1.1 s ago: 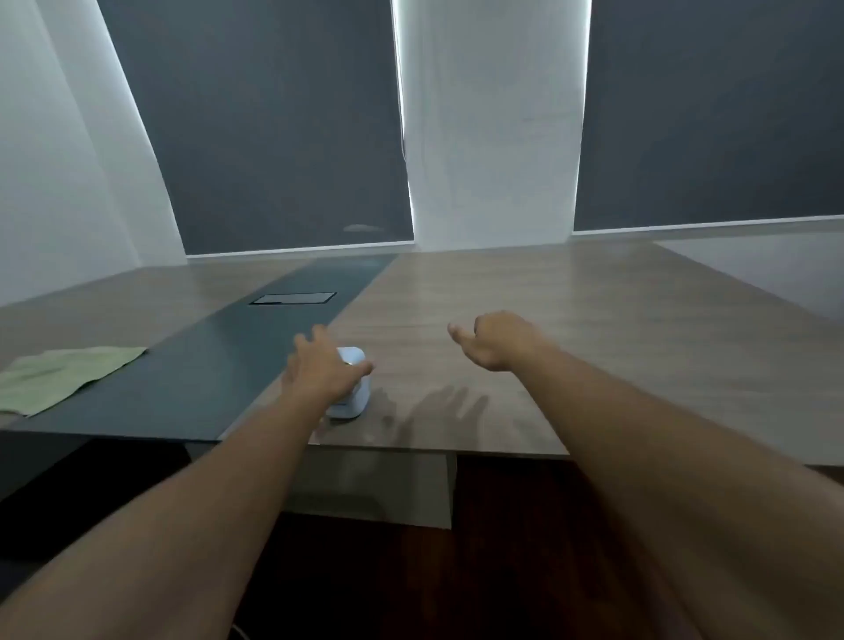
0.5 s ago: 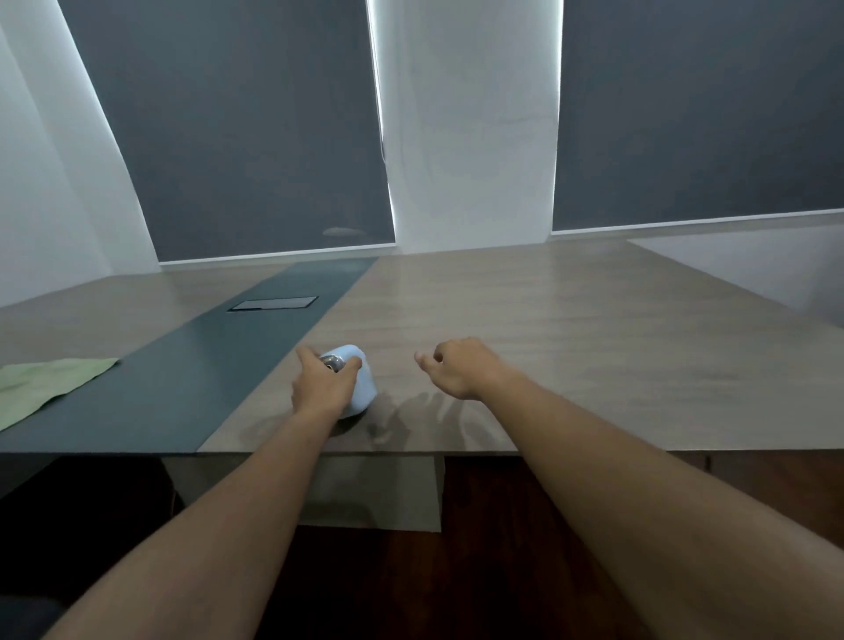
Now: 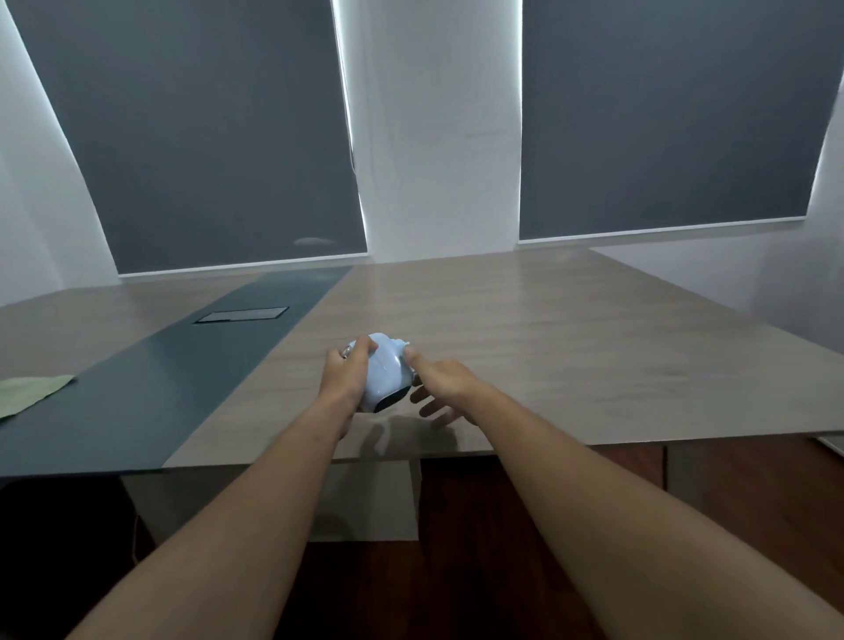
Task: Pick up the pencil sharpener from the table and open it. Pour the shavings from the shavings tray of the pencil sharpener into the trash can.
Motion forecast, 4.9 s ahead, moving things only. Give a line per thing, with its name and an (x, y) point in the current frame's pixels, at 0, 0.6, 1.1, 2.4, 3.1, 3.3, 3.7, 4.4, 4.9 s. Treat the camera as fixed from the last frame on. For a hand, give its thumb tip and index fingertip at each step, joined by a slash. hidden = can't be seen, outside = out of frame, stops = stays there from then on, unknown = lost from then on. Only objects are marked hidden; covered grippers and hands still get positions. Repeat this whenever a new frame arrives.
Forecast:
light blue pencil sharpener: (382, 371) (441, 352) (488, 351) (500, 378) stops
translucent shavings tray: hidden hidden (539, 353) outside outside outside outside outside outside
left hand: (372, 341)/(363, 351) (422, 322)/(421, 330) (478, 317)/(470, 326) (801, 395)/(766, 385) outside outside outside outside outside
right hand: (407, 348)/(410, 385) (465, 333)/(455, 365) (565, 327)/(554, 353) outside outside outside outside outside outside

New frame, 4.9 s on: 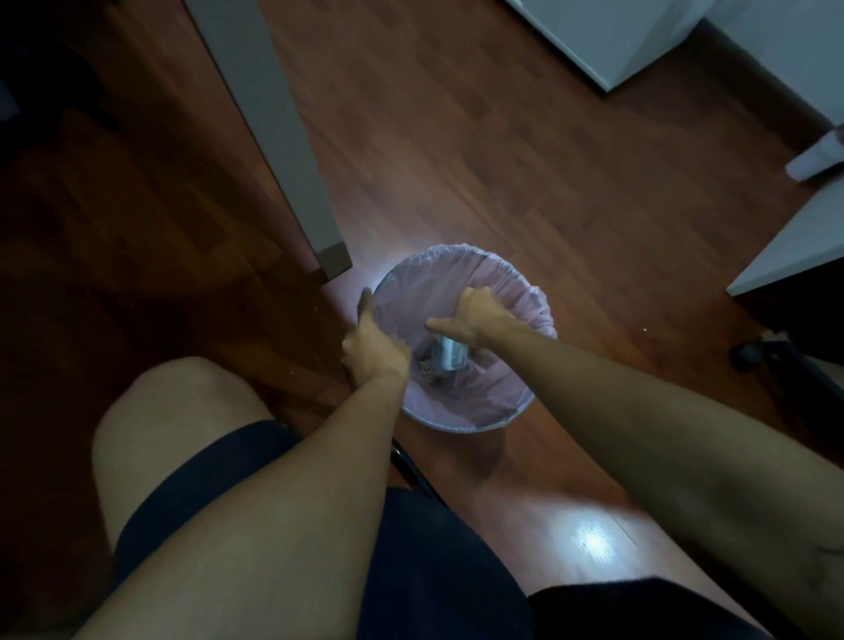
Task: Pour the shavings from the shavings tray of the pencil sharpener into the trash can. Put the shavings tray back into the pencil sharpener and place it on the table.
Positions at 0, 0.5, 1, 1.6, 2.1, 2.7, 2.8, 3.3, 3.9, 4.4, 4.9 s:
translucent shavings tray: (450, 351) (502, 227) hidden hidden hidden hidden hidden hidden hidden hidden hidden
left hand: (392, 339)/(364, 293) (408, 157)/(373, 162) unknown
right hand: (428, 322)/(458, 326) (465, 153)/(524, 187) unknown

